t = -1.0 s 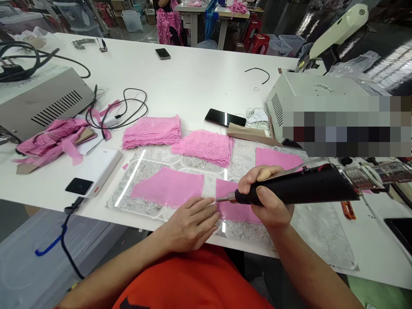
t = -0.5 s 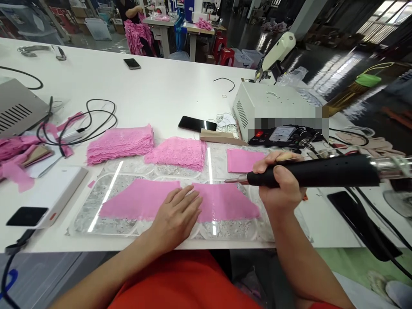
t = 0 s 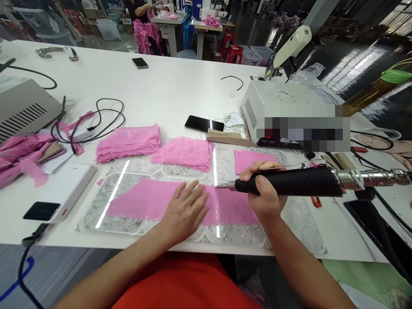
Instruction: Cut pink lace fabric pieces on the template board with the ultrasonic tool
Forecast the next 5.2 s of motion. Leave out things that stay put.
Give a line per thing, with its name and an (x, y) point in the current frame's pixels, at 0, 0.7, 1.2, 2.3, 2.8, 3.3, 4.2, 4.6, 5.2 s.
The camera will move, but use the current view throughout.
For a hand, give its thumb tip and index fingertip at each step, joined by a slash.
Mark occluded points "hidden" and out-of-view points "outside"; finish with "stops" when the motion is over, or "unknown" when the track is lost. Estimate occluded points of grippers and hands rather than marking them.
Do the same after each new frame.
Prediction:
black handheld ultrasonic tool: (296, 182) (294, 179) (307, 182) (321, 180) (351, 198) (337, 195) (357, 209) (360, 209) (394, 231)
left hand: (207, 205)/(209, 195) (205, 205)/(209, 196) (205, 204)/(209, 195) (204, 203)/(209, 195) (217, 222)/(226, 216) (220, 227)/(229, 218) stops
right hand: (257, 176)/(262, 171) (256, 173)/(261, 169) (269, 175)/(274, 171) (288, 170)/(294, 172) (320, 187)/(325, 184) (308, 186)/(311, 182) (325, 196)/(329, 192) (328, 198)/(334, 193) (355, 214)/(357, 209)

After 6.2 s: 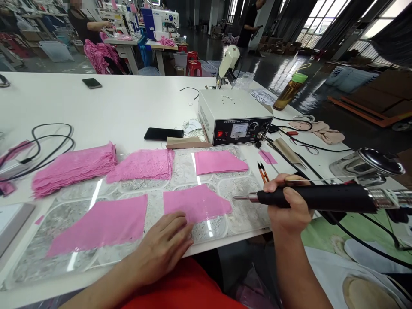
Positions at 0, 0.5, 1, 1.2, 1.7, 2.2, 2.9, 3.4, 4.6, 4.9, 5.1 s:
black handheld ultrasonic tool: (322, 197) (289, 216) (261, 231) stops
lined pink lace piece: (195, 203) (195, 203) (146, 207) (126, 213) (110, 226) (107, 234) (83, 177) (75, 169) stops
lined pink lace piece: (105, 223) (105, 223) (105, 223) (105, 223) (105, 223) (104, 240) (90, 179) (79, 171) hidden hidden hidden
left hand: (188, 237)/(195, 229) (230, 212)/(232, 215) (103, 198)/(104, 200) (83, 219)/(79, 224) (59, 245)/(63, 244) (42, 263)/(54, 247) (15, 183)/(25, 188) (43, 188)/(42, 179) (123, 182)/(124, 173) (119, 173)/(120, 165) (109, 173)/(111, 174)

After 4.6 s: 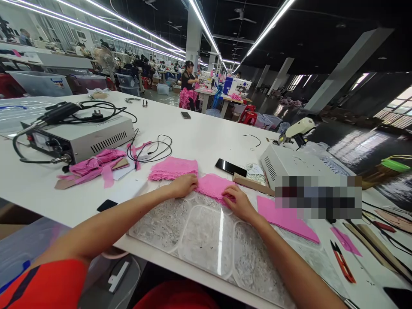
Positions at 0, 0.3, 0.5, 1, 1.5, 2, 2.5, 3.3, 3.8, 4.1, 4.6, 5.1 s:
sheer pink lace piece: (212, 185) (211, 185) (210, 184) (193, 219) stops
sheer pink lace piece: hidden hidden hidden hidden hidden (217, 183) (219, 184) (262, 244) stops
plain pink fabric piece: hidden hidden hidden hidden hidden hidden hidden hidden hidden (290, 213) (288, 211) (281, 211)
left hand: (201, 190)/(202, 183) (203, 183)/(203, 177) (199, 180)/(198, 181) (171, 210)/(172, 215) (198, 193)/(198, 186) (199, 186)/(197, 182) (223, 190)/(214, 189) (234, 240)/(240, 245) (267, 215)/(265, 218) (273, 214)/(271, 208) (272, 213)/(270, 208) (275, 221)/(277, 204)
right hand: (225, 197)/(223, 196) (217, 196)/(219, 187) (224, 192)/(219, 188) (214, 235)/(205, 232) (221, 213)/(214, 212) (200, 190)/(198, 186) (219, 173)/(218, 171) (302, 268)/(304, 282) (301, 235)/(296, 233) (314, 241)/(309, 242) (297, 227)/(292, 224) (283, 214)/(278, 215)

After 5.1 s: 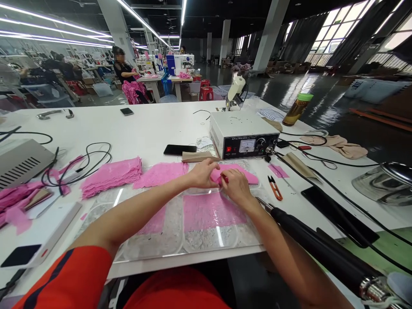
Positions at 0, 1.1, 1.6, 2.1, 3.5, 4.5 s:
plain pink fabric piece: (222, 174) (207, 210) (206, 205) (204, 199) (205, 211) (201, 221)
plain pink fabric piece: hidden (210, 210) (209, 205) (208, 198) (209, 211) (206, 208)
left hand: (218, 186)/(219, 170) (195, 226)/(197, 226) (192, 213)/(193, 217) (193, 190)/(195, 194) (187, 230)/(190, 234) (184, 220)/(186, 227)
right hand: (223, 177)/(221, 179) (237, 220)/(227, 215) (235, 210)/(226, 208) (232, 193)/(225, 193) (244, 221)/(232, 215) (233, 208)/(227, 205)

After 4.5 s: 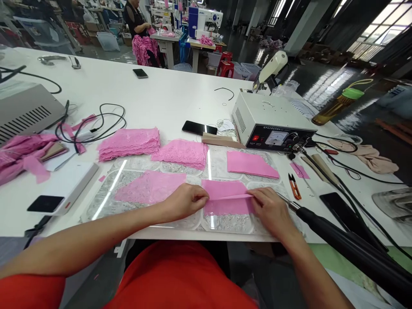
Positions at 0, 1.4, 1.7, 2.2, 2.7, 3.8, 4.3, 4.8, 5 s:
black handheld ultrasonic tool: (348, 245) (348, 245) (348, 245) (348, 245) (348, 245) (348, 245) (352, 251) (366, 248) (367, 248)
plain pink fabric piece: (227, 204) (236, 199) stops
plain pink fabric piece: (227, 191) (168, 190) (163, 191) (162, 191) (163, 190) (153, 177) stops
left hand: (204, 199)/(205, 206) (140, 187)/(150, 179) (131, 189)/(142, 181) (132, 190)/(142, 183) (131, 189)/(141, 182) (155, 204)/(167, 189) (238, 205)/(250, 202) (235, 208)/(251, 203) (234, 208)/(249, 202)
right hand: (252, 196)/(245, 192) (191, 176)/(190, 181) (183, 175)/(182, 179) (184, 201)/(183, 203) (182, 204)/(182, 205) (241, 202)/(236, 199) (320, 230)/(351, 227) (342, 224)/(358, 214) (344, 221)/(353, 210)

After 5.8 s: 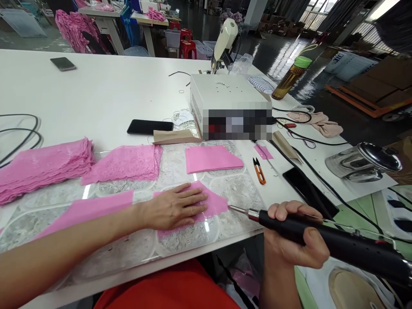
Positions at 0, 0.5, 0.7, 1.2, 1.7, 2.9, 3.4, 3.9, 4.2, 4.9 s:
black handheld ultrasonic tool: (335, 243) (335, 243) (332, 242) (332, 240) (336, 245) (325, 253) (325, 254) (328, 255) (330, 256) (275, 252)
right hand: (309, 229)/(295, 210) (305, 225)/(298, 214) (301, 223)/(296, 214) (301, 227)/(297, 216) (301, 230)/(297, 217) (295, 232)/(292, 219) (294, 230)/(295, 219) (296, 231)/(297, 219) (297, 232)/(296, 217) (288, 247)/(282, 230)

